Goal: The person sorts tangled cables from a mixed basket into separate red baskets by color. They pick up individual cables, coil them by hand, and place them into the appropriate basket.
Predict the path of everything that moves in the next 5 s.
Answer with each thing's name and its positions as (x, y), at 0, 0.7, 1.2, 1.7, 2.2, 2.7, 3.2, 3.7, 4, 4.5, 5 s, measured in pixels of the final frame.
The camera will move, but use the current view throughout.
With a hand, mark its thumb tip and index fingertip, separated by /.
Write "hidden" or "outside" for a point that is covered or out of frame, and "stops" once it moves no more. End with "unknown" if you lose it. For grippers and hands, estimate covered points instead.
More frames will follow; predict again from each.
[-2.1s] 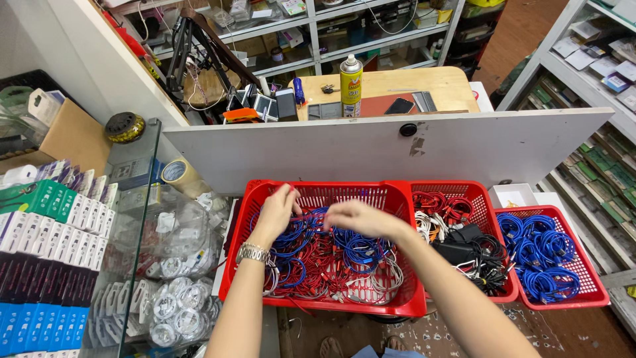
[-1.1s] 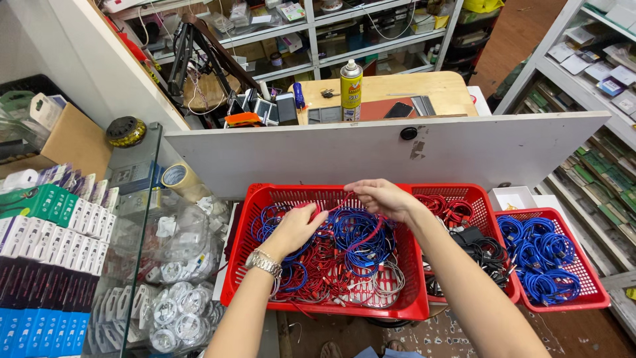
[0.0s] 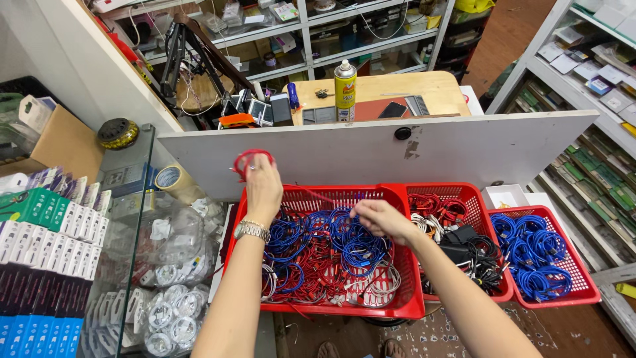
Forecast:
red cable: (253, 164) (314, 165) (330, 206) (328, 211) (347, 206) (353, 210) (365, 221) (419, 209) (428, 194) (417, 195) (423, 201)
left hand: (275, 163)/(269, 164) (302, 151)/(310, 152) (316, 186)/(320, 203) (337, 200)/(333, 219) (336, 204)/(341, 201) (341, 207)/(347, 204) (359, 215)/(361, 218) (414, 206)/(410, 200) (417, 203)/(419, 196) (426, 212)/(417, 200) (354, 200)/(354, 196)
right hand: (358, 208)/(354, 218) (319, 221)/(318, 231) (351, 190)/(351, 198) (354, 198)/(349, 200) (354, 198)/(346, 192) (367, 204)/(361, 199) (385, 214)/(371, 226) (427, 206)/(422, 190) (433, 192)/(431, 182) (423, 196)/(420, 188) (388, 186)/(386, 182)

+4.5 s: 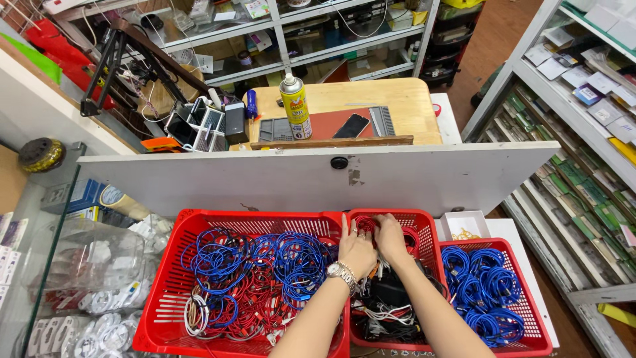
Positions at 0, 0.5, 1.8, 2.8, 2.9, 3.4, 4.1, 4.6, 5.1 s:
black cable: hidden hidden (264, 259) (295, 245) (306, 246) (266, 258) (296, 229) (275, 227) (306, 213)
left hand: (374, 248)/(368, 232) (291, 235)/(293, 229) (229, 279)/(227, 274) (234, 234)/(244, 241) (236, 235)/(242, 240) (245, 233)/(253, 241) (294, 259)/(290, 258) (250, 235)/(261, 246) (207, 237)/(220, 239)
right hand: (378, 225)/(376, 215) (324, 223)/(323, 217) (290, 249)/(299, 242) (351, 250)/(350, 261) (364, 253)/(360, 260) (299, 274)/(291, 285) (296, 254)/(300, 251) (297, 268)/(293, 276) (365, 218)/(355, 225)

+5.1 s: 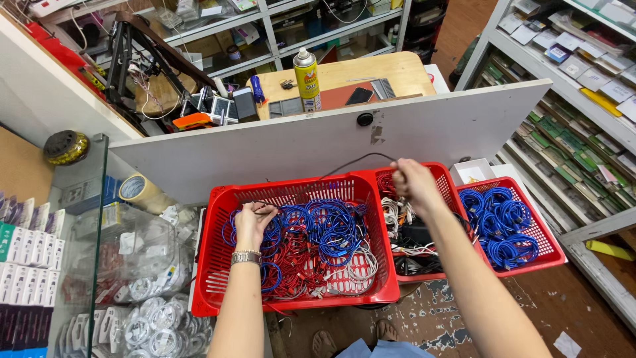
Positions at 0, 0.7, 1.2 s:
black cable: (343, 166) (326, 203) (320, 171)
left hand: (249, 203)/(261, 204) (287, 212)/(283, 212) (284, 203)/(291, 217)
right hand: (400, 159)/(391, 167) (361, 195)/(354, 197) (356, 160)/(351, 163)

